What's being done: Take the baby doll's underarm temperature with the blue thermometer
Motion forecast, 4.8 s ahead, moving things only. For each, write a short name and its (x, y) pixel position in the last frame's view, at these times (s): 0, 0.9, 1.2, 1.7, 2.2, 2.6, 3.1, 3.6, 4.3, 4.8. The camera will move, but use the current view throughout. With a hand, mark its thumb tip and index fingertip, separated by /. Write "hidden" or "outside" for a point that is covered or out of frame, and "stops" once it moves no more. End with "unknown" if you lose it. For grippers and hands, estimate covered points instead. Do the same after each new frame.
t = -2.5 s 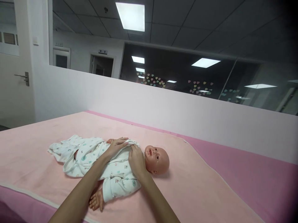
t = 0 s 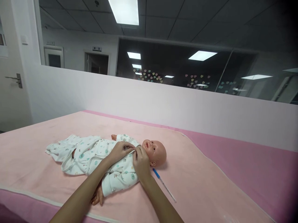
left hand: (134, 149)/(137, 148) (134, 150)/(136, 149) (134, 148)/(136, 149) (134, 153)/(137, 148) (123, 153)/(126, 147) (121, 155)/(125, 151) (121, 153)/(124, 152) (121, 152)/(123, 150) (122, 148)/(125, 145) (106, 157)/(110, 152)
right hand: (137, 152)/(132, 151) (136, 151)/(133, 150) (135, 152)/(133, 149) (137, 152)/(133, 151) (134, 151)/(129, 146) (125, 152)/(122, 149) (125, 151)/(122, 149) (127, 152)/(124, 152) (123, 152)/(121, 147) (113, 152)/(110, 151)

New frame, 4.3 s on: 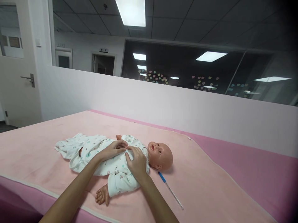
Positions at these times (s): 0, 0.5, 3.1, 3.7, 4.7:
blue-tipped thermometer: (170, 190) (170, 190) (170, 190) (170, 191) (147, 126)
white patterned baby onesie: (102, 160) (104, 162) (98, 153) (103, 158) (103, 158)
left hand: (128, 149)/(130, 146) (112, 157)/(116, 152) (129, 169)/(128, 136) (140, 140)/(143, 140) (132, 136)/(135, 135)
right hand: (128, 153)/(126, 148) (119, 152)/(115, 151) (118, 156)/(116, 151) (178, 201)/(177, 202) (160, 124)/(157, 133)

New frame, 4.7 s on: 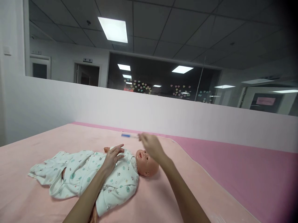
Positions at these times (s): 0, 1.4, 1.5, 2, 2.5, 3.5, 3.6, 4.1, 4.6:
blue-tipped thermometer: (132, 136) (150, 190) (150, 189) (149, 193) stops
left hand: (120, 146)/(123, 145) (129, 161)/(131, 161) (128, 160)/(131, 160) (126, 158)/(127, 160) (126, 158)/(131, 154) (124, 160)/(129, 155) (124, 159)/(129, 153) (121, 154)/(123, 151) (111, 154)/(113, 156)
right hand: (143, 133)/(142, 141) (155, 189)/(157, 198) (155, 189)/(156, 193) (129, 152)/(126, 146) (129, 161)/(128, 151) (129, 163)/(123, 155) (128, 163)/(123, 154) (129, 161)/(124, 155) (118, 162)/(117, 162)

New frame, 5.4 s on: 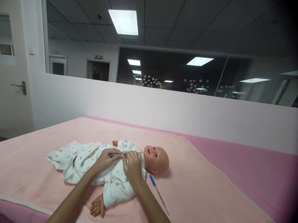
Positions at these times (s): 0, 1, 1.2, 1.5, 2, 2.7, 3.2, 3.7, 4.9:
left hand: (122, 156)/(125, 156) (111, 160)/(112, 159) (110, 159)/(110, 160) (110, 159)/(109, 161) (110, 161)/(114, 158) (109, 161)/(113, 156) (108, 160)/(113, 156) (109, 160)/(112, 160) (133, 150)/(134, 154)

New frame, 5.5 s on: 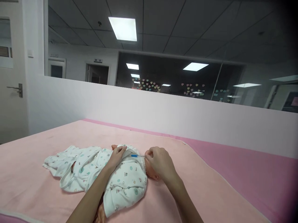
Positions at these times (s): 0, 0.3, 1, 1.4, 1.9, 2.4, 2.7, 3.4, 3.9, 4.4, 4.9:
left hand: (127, 146)/(123, 155) (128, 146)/(125, 154) (127, 147)/(130, 147) (124, 153)/(126, 151) (127, 154)/(126, 149) (127, 154)/(126, 149) (126, 153)/(126, 149) (126, 153)/(127, 149) (126, 154)/(127, 149) (127, 153)/(127, 147) (130, 156)/(129, 158)
right hand: (150, 155)/(149, 160) (137, 154)/(133, 154) (134, 155)/(132, 158) (136, 154)/(132, 154) (141, 164)/(137, 166) (162, 148)/(158, 154) (163, 151)/(157, 153) (161, 152)/(154, 153) (161, 155)/(155, 153) (162, 154)/(158, 151) (135, 163)/(131, 164)

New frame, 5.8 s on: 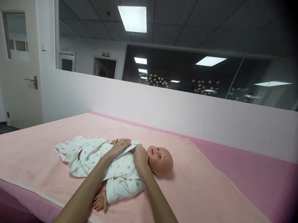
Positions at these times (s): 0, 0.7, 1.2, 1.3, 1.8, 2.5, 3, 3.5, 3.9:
blue-tipped thermometer: hidden hidden (166, 149) (171, 167) (169, 197) stops
left hand: (130, 141)/(133, 146) (135, 147)/(135, 143) (136, 144)/(138, 145) (139, 149)/(140, 148) (139, 150)/(141, 151) (138, 148)/(140, 151) (134, 151)/(140, 153) (137, 153)/(138, 156) (137, 151)/(136, 156)

